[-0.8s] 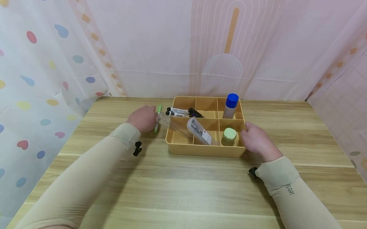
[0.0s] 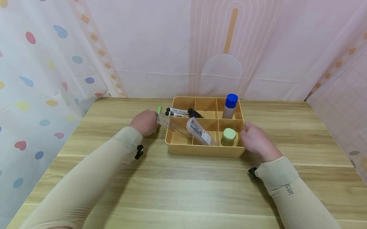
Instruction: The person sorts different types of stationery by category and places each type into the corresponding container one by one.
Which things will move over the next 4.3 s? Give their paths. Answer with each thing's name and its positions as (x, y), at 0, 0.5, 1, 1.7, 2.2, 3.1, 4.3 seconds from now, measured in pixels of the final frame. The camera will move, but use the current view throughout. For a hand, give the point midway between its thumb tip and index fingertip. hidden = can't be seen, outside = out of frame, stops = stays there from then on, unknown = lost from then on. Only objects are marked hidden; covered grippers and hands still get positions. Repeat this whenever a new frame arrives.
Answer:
green-capped pen: (158, 118) (159, 116) (159, 116) (157, 110) (158, 105) (160, 99) (169, 96)
left hand: (150, 122) (150, 122) (149, 121) (148, 115) (147, 110) (149, 103) (155, 100)

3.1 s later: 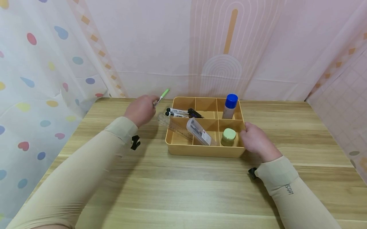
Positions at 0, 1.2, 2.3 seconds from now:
green-capped pen: (160, 99) (169, 96) hidden
left hand: (149, 104) (155, 100) unknown

